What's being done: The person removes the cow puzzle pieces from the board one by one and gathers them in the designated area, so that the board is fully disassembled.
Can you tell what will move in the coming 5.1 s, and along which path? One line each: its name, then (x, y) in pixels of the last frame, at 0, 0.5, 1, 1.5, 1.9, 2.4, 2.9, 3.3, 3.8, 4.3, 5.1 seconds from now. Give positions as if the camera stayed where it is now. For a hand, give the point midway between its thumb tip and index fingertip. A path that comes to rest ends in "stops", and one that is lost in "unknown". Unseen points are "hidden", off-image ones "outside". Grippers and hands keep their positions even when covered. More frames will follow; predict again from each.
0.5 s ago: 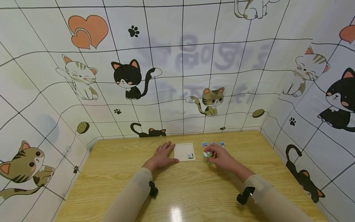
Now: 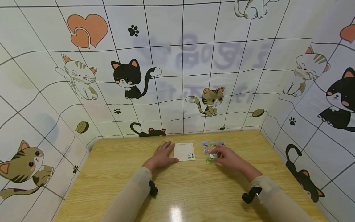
right hand: (214, 157) (219, 159) (220, 160) (220, 161) (220, 161) (220, 160) (214, 156) (204, 153) (196, 154) (191, 156) (190, 157)

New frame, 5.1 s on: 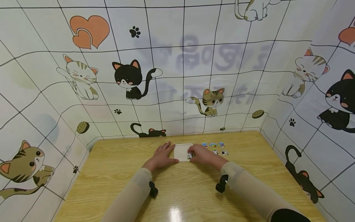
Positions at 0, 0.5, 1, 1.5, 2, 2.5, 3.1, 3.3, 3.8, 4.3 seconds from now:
white cow-patterned corner puzzle piece: (190, 156) (190, 155) (190, 155) (190, 155) (195, 154) (208, 154) (217, 155) (221, 156) (227, 157) (228, 159)
right hand: (190, 157) (190, 157) (190, 157) (189, 157) (194, 156) (207, 155) (218, 156) (221, 157) (228, 158) (228, 160)

